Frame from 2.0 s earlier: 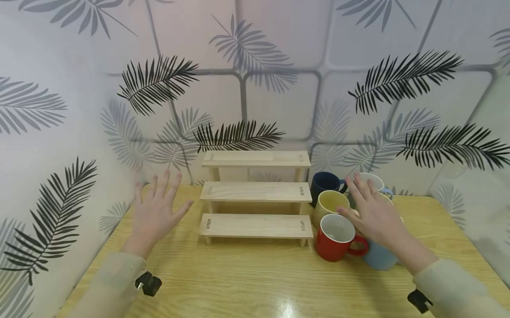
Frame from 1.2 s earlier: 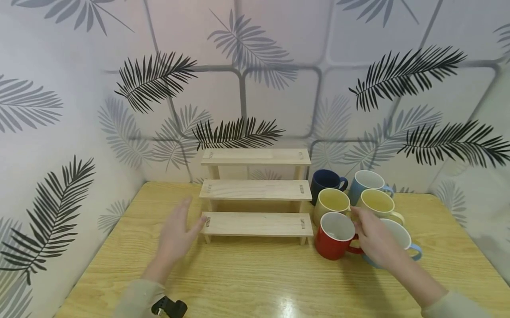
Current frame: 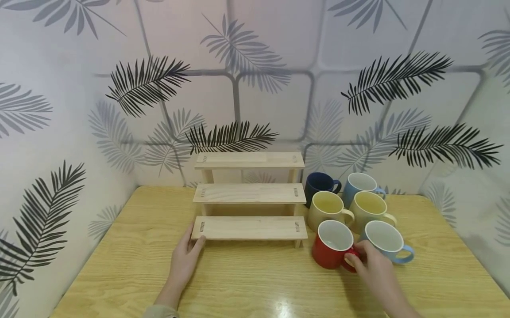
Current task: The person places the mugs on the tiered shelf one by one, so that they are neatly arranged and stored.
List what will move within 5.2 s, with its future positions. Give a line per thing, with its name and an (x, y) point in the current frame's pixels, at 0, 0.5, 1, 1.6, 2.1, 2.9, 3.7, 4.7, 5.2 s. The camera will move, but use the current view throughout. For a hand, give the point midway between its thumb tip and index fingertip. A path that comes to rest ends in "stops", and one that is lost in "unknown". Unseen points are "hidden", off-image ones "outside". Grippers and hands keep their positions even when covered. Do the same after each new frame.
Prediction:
red mug: (332, 245) (333, 244) (333, 244) (329, 244) (321, 238) (279, 209) (238, 168) (208, 143) (206, 143)
right hand: (342, 244) (342, 245) (345, 246) (342, 240) (335, 232) (296, 202) (255, 160) (222, 133) (219, 132)

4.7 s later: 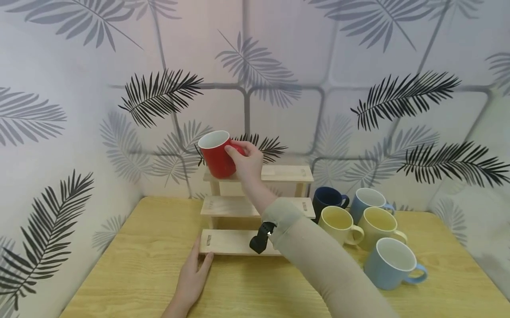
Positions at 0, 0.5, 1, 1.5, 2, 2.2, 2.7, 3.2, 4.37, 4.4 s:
right hand: (232, 145) (229, 145) (233, 146) (237, 149) (237, 150) (239, 153) (253, 162) (274, 175) (327, 207) (329, 208)

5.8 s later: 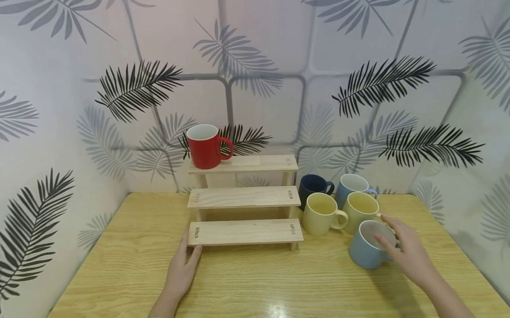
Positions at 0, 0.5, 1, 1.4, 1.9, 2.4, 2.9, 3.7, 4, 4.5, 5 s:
light blue mug: (371, 245) (371, 245) (371, 245) (371, 245) (373, 244) (372, 244) (366, 244) (342, 242) (329, 228) (308, 193) (289, 162)
right hand: (368, 220) (372, 228) (376, 229) (379, 233) (384, 236) (386, 235) (378, 232) (346, 220) (335, 206) (316, 174) (298, 146)

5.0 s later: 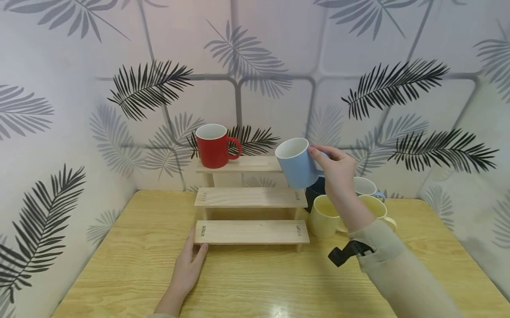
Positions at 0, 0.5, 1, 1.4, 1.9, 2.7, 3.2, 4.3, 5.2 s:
light blue mug: (297, 163) (284, 148) (282, 145) (286, 145) stops
right hand: (307, 148) (293, 135) (292, 133) (299, 135) (304, 137) (311, 150) (322, 179) (335, 207) (337, 213)

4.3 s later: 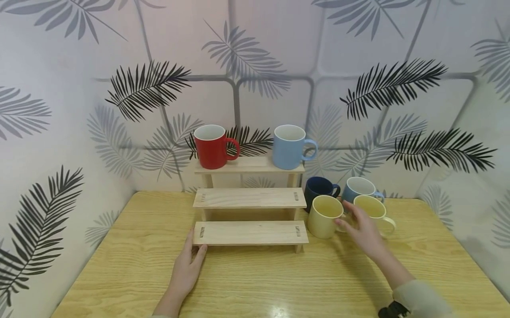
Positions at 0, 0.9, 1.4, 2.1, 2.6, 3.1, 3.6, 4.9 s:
yellow mug: (324, 216) (325, 216) (325, 217) (325, 217) (327, 220) (334, 215) (315, 205) (212, 184)
right hand: (334, 207) (336, 213) (337, 213) (335, 214) (338, 212) (346, 209) (331, 200) (230, 174)

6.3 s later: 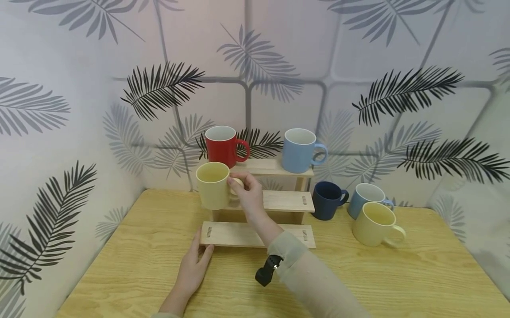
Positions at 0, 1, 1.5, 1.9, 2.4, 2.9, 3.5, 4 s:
right hand: (233, 176) (253, 193) (284, 210) (318, 214) (367, 211) (380, 216) stops

